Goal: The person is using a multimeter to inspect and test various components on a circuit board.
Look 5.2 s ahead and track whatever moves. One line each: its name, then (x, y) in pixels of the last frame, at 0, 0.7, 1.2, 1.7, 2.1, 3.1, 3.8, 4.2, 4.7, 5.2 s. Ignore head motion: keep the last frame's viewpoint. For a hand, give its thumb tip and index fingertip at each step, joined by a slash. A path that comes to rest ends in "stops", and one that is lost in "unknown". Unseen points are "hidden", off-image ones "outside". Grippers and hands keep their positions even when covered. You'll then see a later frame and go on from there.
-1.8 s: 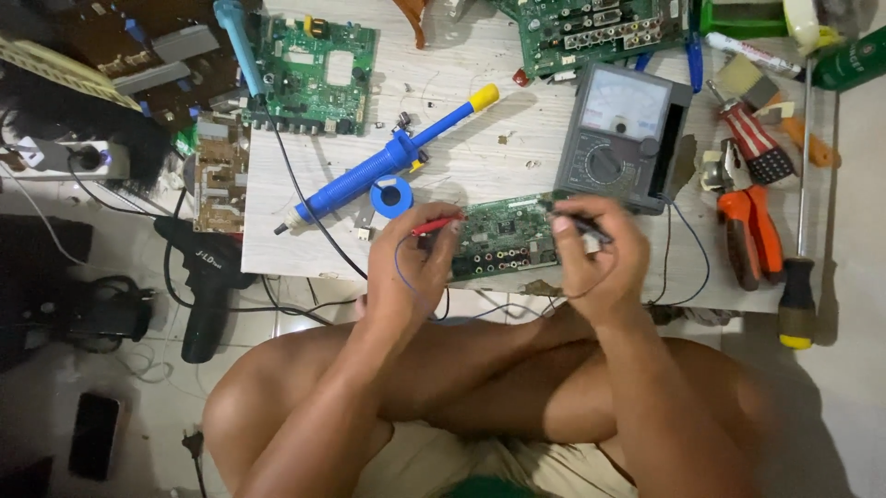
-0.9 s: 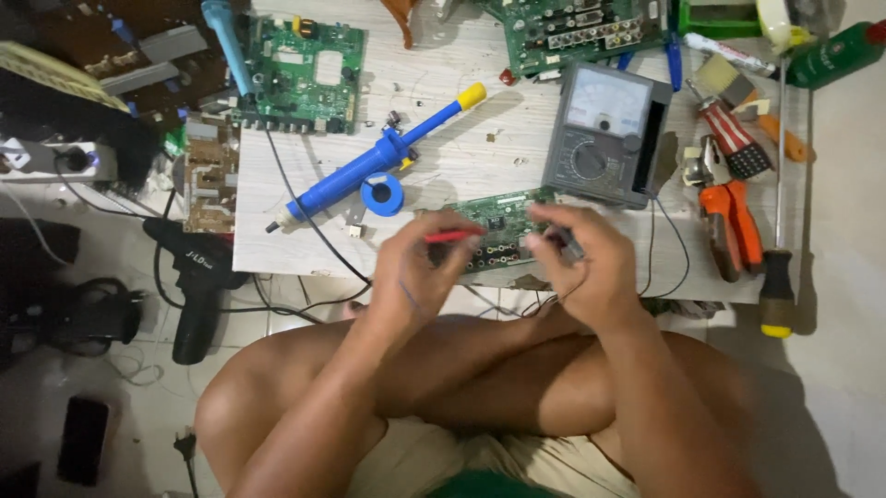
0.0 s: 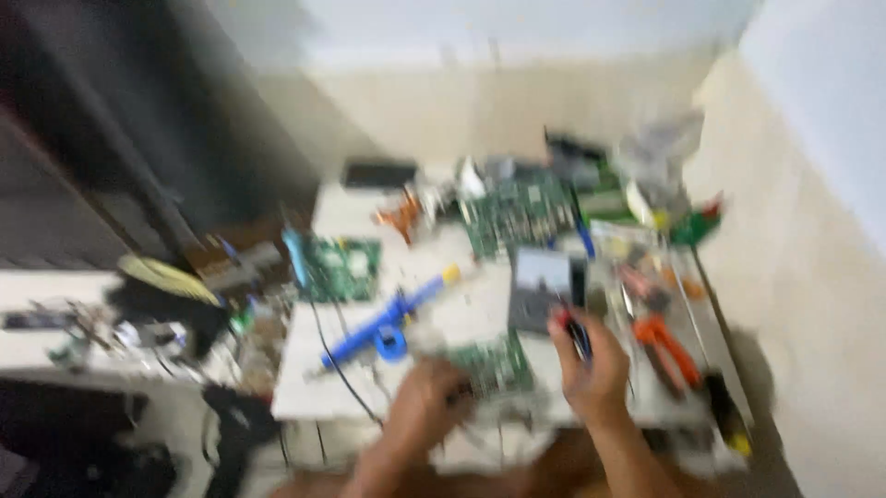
small green circuit board: (482, 371) (430, 238) (415, 220) (413, 269) stops
large green circuit board with XD chip: (519, 214) (519, 214) (519, 214) (521, 220) (507, 219) (480, 334) (474, 354) (476, 354) (477, 355) (484, 354)
red multimeter probe: (565, 321) (625, 321) (608, 313) (614, 318) (617, 315) (590, 324) (592, 351) stops
black multimeter probe: (580, 340) (632, 346) (621, 340) (626, 344) (628, 344) hidden (590, 373) (597, 374) stops
left hand: (467, 407)/(470, 388) (418, 268)/(418, 251) (406, 249)/(406, 233) (460, 242)/(443, 228) (456, 227)/(441, 222) (399, 364)/(399, 348) (424, 358)/(415, 342) (433, 372)/(419, 339) (430, 379)/(419, 334) (425, 383)/(415, 336)
right hand: (556, 337)/(564, 318) (605, 334)/(612, 323) (599, 321)/(605, 319) (604, 323)/(607, 327) (608, 327)/(610, 324) (581, 349)/(580, 339) (560, 361)/(566, 352) (568, 368)/(569, 359) (568, 359)/(567, 350) (571, 358)/(572, 354)

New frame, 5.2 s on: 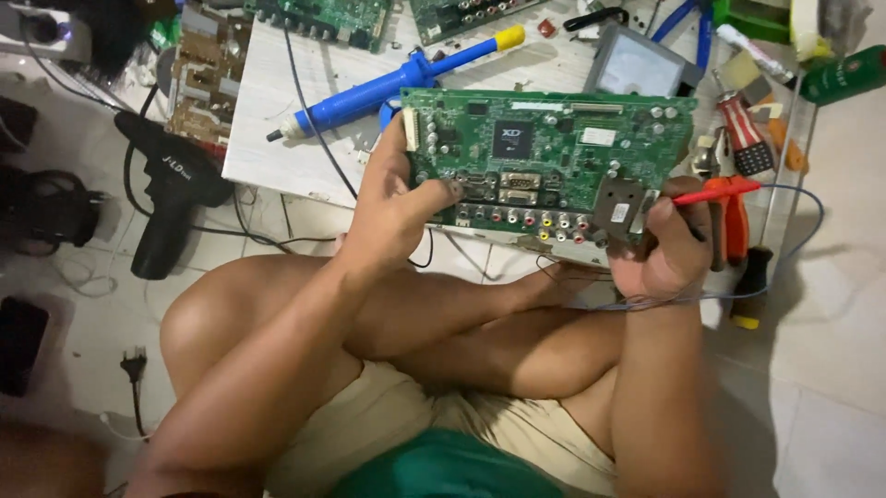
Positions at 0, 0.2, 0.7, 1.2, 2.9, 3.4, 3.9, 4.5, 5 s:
large green circuit board with XD chip: (544, 166) (545, 161) (544, 157) (544, 156) hidden (428, 202) (501, 193) (548, 183) (540, 188)
left hand: (456, 192)/(449, 117) (445, 191)/(445, 110) (450, 192)/(441, 104) (452, 195)/(440, 104) (449, 168)/(459, 140) (448, 181)/(449, 175) (460, 186)/(459, 159) (439, 195)/(456, 141) (436, 193)/(453, 145)
right hand: (664, 197)/(664, 191) (661, 207)/(667, 188) (651, 196)/(663, 172) (652, 194)/(652, 172) unknown

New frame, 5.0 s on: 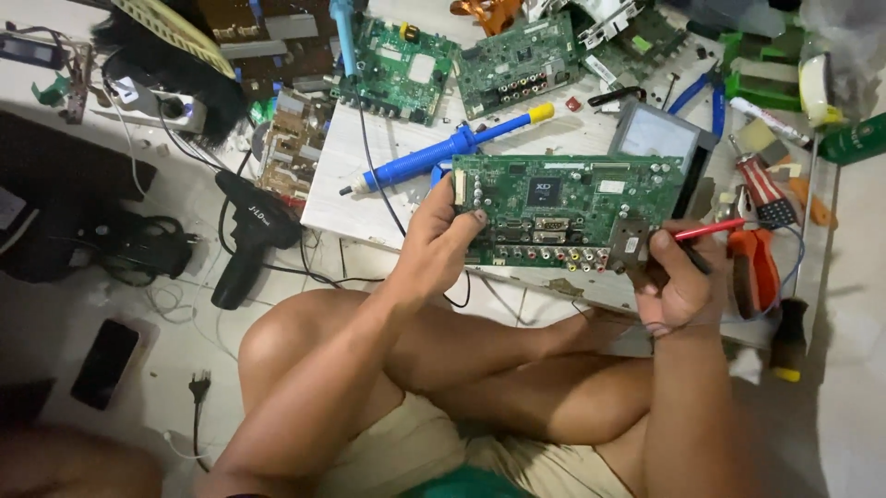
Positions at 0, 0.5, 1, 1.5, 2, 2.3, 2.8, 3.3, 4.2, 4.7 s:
large green circuit board with XD chip: (561, 213) (560, 215) (560, 216) (553, 213) (547, 210) (547, 211) (545, 213) (539, 229) (551, 208) (516, 209)
red multimeter probe: (707, 230) (704, 232) (703, 233) (699, 230) (701, 230) (700, 230) (692, 234) (703, 226) (662, 262) (683, 292)
black multimeter probe: (695, 257) (694, 259) (691, 260) (689, 257) (690, 258) (689, 256) (683, 259) (693, 248) (652, 279) hidden
left hand: (474, 220)/(490, 182) (472, 220)/(487, 179) (478, 217)/(493, 170) (473, 220)/(485, 175) (468, 211)/(477, 165) (466, 214)/(480, 173) (475, 212)/(465, 157) (481, 189)/(487, 202) (475, 195)/(470, 180) (513, 225)/(479, 179)
right hand: (663, 241)/(667, 233) (662, 243)/(667, 234) (654, 237)/(664, 231) (651, 239)/(662, 234) (647, 238)/(658, 231) (647, 236)/(656, 231) (642, 240)/(652, 235) (661, 217)/(657, 207) (593, 244)/(610, 226) (683, 269)/(622, 249)

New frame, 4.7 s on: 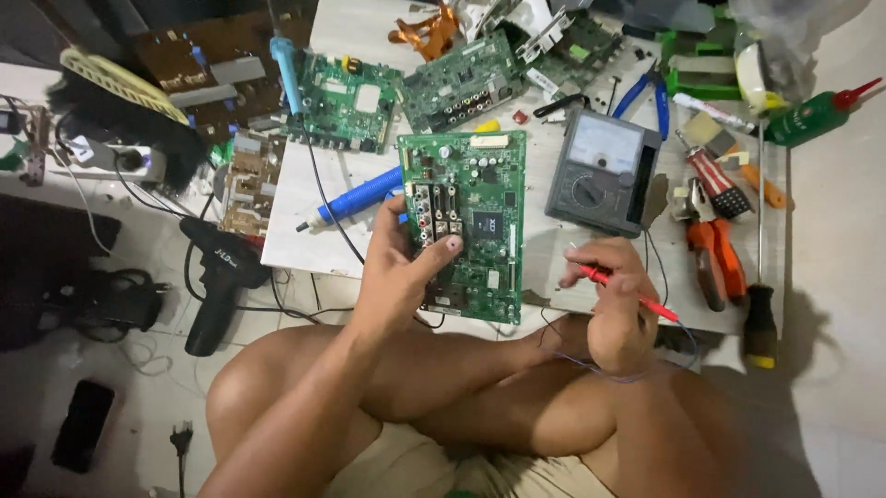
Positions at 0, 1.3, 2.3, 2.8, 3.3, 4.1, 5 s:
large green circuit board with XD chip: (464, 225) (473, 223) (460, 210) (442, 226) (465, 202) (473, 215) (479, 215)
red multimeter probe: (627, 292) (567, 291) hidden hidden (561, 249) (591, 266) (589, 257)
black multimeter probe: hidden (559, 260) hidden hidden hidden (584, 265) (582, 259)
left hand: (461, 242)/(426, 199) (469, 245)/(437, 200) (455, 247)/(431, 179) (437, 258)/(426, 191) (443, 252)/(434, 191) (479, 259)/(435, 215) (470, 250)/(442, 205)
right hand: (623, 269)/(569, 254) (536, 278)/(537, 272) unknown

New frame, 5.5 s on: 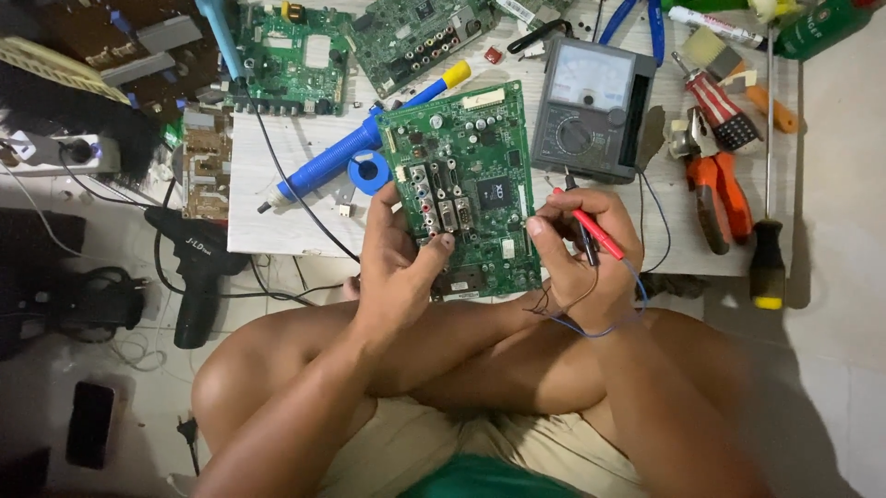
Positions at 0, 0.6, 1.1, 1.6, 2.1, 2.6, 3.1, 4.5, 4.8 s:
large green circuit board with XD chip: (462, 191) (467, 189) (438, 181) (444, 182) (449, 180) (436, 200) (468, 238) (456, 222) (469, 255)
red multimeter probe: (591, 227) (598, 228) (583, 239) (554, 238) (560, 235) (619, 200) (634, 202) (560, 218) (577, 232)
black multimeter probe: (584, 230) (590, 230) (588, 245) (567, 233) (573, 231) (621, 226) (627, 221) hidden hidden
left hand: (454, 239)/(419, 180) (458, 246)/(418, 184) (431, 225)/(394, 174) (442, 232)/(403, 173) (449, 230)/(406, 170) (432, 217)/(380, 165) (450, 252)/(419, 193) (403, 254)/(388, 207) (415, 285)/(403, 241)
right hand: (538, 219)/(557, 200) (542, 217)/(565, 197) (550, 226)/(558, 210) (528, 227)/(527, 222) (529, 225)/(530, 220) (594, 188)/(582, 173) (613, 185)/(600, 167) (552, 214)/(554, 191) (578, 218)/(569, 199)

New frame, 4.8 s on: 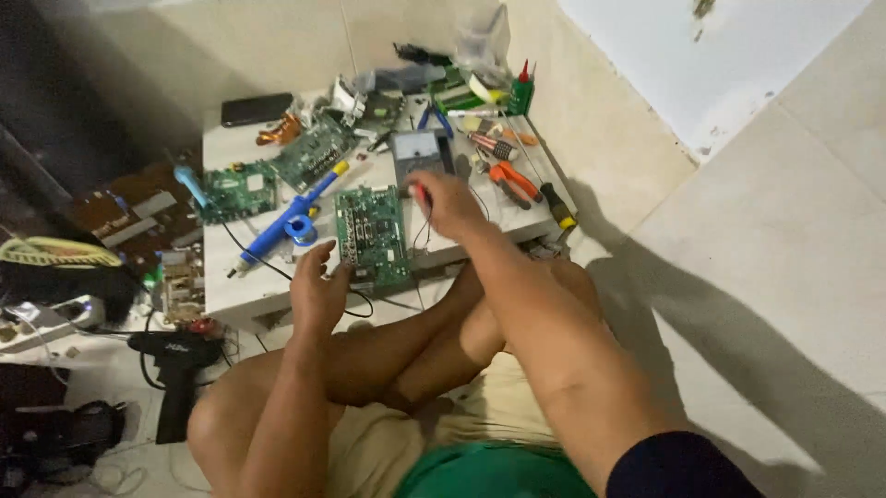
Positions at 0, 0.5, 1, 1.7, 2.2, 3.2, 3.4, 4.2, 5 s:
large green circuit board with XD chip: (372, 238) (370, 238) (369, 225) (365, 217) (366, 216) (365, 221) stops
red multimeter probe: (421, 198) (481, 115) (439, 178) (431, 195) (431, 202) stops
black multimeter probe: hidden (496, 135) (448, 186) (434, 200) (434, 212) (433, 213) stops
left hand: (345, 266)/(330, 243) (357, 263)/(343, 241) (368, 240)/(327, 207) (362, 223)/(338, 211) (354, 217)/(327, 205) (358, 224)/(325, 209) (359, 225)/(324, 205) (358, 229)/(325, 208) (362, 228)/(328, 216)
right hand: (415, 186)/(410, 184) (461, 114)/(446, 112) (420, 178)/(416, 177) (414, 191)/(407, 196) (405, 217)/(412, 204) (404, 219)/(414, 205) (404, 221)/(414, 205) stops

